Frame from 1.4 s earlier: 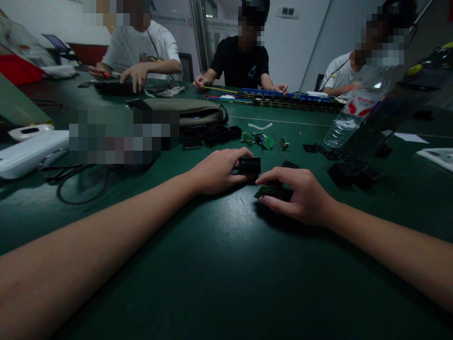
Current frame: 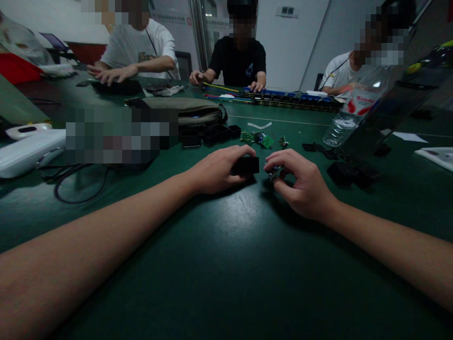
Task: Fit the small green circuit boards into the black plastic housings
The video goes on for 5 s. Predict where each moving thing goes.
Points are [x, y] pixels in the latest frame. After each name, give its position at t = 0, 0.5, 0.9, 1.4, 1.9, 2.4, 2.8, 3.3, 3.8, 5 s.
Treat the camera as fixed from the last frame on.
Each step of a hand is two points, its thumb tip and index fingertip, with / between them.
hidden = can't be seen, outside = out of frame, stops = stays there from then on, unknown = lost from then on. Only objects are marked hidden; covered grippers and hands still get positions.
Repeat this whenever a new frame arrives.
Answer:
black plastic housing: [247, 166] [248, 167] [247, 167] [251, 165] [255, 164] [257, 165] [253, 170] [252, 172] [253, 166] [247, 165]
small green circuit board: [274, 175] [276, 171] [277, 167] [273, 166] [273, 165] [274, 166] [272, 169] [271, 170] [273, 168] [262, 185]
right hand: [277, 180]/[266, 174] [279, 178]/[269, 176] [273, 179]/[272, 174] [272, 178]/[272, 166] [272, 176]/[270, 167] [272, 175]/[272, 163] [272, 175]/[272, 166] [272, 176]/[271, 167] [271, 175]/[272, 167] [268, 190]/[256, 182]

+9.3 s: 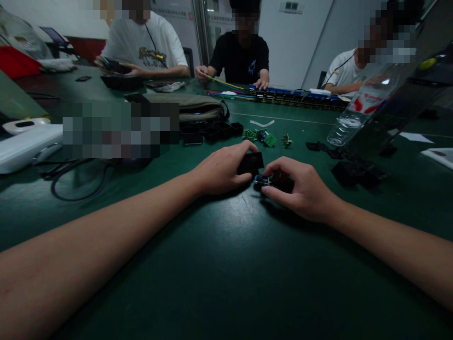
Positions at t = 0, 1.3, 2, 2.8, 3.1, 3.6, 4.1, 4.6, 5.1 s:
black plastic housing: [251, 163] [258, 171] [258, 173] [258, 170] [258, 170] [256, 164] [250, 159] stops
small green circuit board: [263, 180] [271, 172] [270, 171] [266, 173] [267, 174] [272, 178] [268, 181] [267, 183] [264, 187]
left hand: [250, 176]/[257, 155] [254, 182]/[265, 164] [261, 186]/[266, 166] [259, 183]/[266, 164] [259, 184]/[265, 163] [255, 177]/[262, 157] [257, 169]/[254, 152] [251, 171]/[252, 155] [250, 173]/[251, 156]
right hand: [264, 189]/[265, 179] [266, 178]/[272, 170] [265, 176]/[271, 170] [268, 175]/[272, 186] [269, 175]/[274, 187] [277, 170]/[281, 183] [274, 174]/[276, 186] [272, 178]/[276, 190] [270, 185]/[274, 195]

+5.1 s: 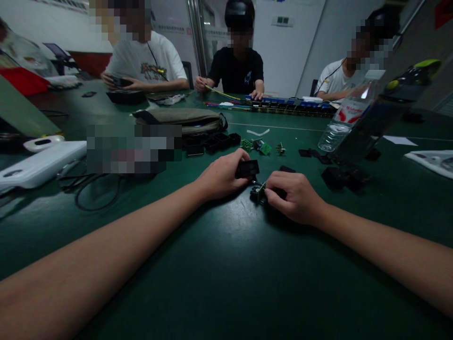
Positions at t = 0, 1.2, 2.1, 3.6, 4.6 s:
small green circuit board: [260, 193] [260, 193] [259, 189] [261, 185] [268, 179]
right hand: [265, 191]/[270, 200] [260, 203]/[262, 191] [261, 199]/[264, 192] [264, 193]/[264, 186] [269, 184]/[266, 178]

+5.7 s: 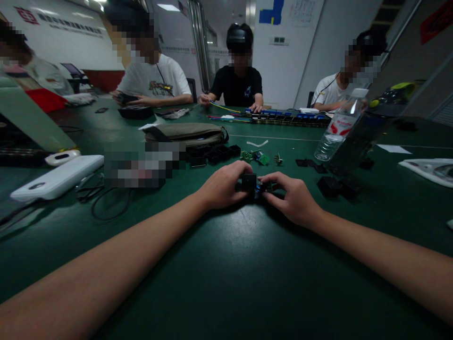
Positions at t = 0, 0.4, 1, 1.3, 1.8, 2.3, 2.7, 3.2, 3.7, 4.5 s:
black plastic housing: [247, 183] [249, 181] [251, 191] [251, 192] [254, 192] [253, 190] [251, 191] [255, 189] [256, 183] [248, 182]
small green circuit board: [264, 188] [266, 186] [266, 191] [261, 192] [258, 191] [257, 188] [255, 190] [258, 189] [259, 181] [250, 178]
left hand: [248, 191]/[251, 178] [248, 189]/[251, 176] [253, 199]/[260, 185] [256, 201]/[261, 187] [256, 201]/[260, 186] [257, 200]/[260, 185] [256, 199]/[259, 185] [260, 198]/[260, 185] [258, 193]/[259, 176] [252, 185]/[248, 178]
right hand: [264, 194]/[260, 185] [266, 191]/[263, 184] [264, 197]/[262, 187] [260, 199]/[258, 184] [267, 193]/[263, 187] [264, 190]/[264, 186] [263, 193]/[259, 187] [262, 196]/[257, 186] [268, 190]/[263, 172] [269, 193]/[260, 179]

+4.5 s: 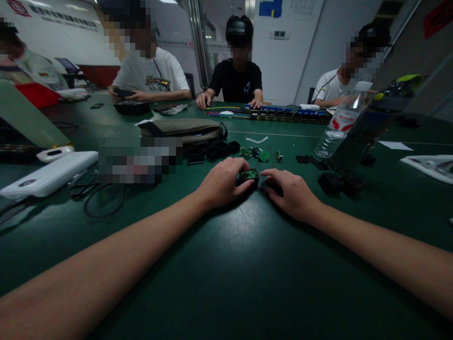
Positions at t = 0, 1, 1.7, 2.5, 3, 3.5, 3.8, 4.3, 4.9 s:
black plastic housing: [247, 178] [258, 189] [254, 188] [251, 188] [250, 187] [232, 170] hidden hidden hidden
flat black plastic housing lid: hidden [268, 183] [256, 182] [255, 184] [254, 183] hidden hidden hidden hidden
left hand: [251, 182]/[247, 174] [264, 200]/[264, 182] [256, 189]/[254, 181] [256, 194]/[254, 183] [257, 196]/[254, 183] [237, 174]/[235, 164] [224, 165]/[213, 152] [220, 166]/[208, 156] [255, 194]/[256, 193]
right hand: [269, 190]/[259, 176] [270, 181]/[266, 179] [264, 186]/[259, 181] [264, 194]/[254, 190] [265, 191]/[256, 190] [266, 192]/[256, 190] [282, 179]/[280, 181] [293, 173]/[289, 177] [258, 163]/[252, 147]

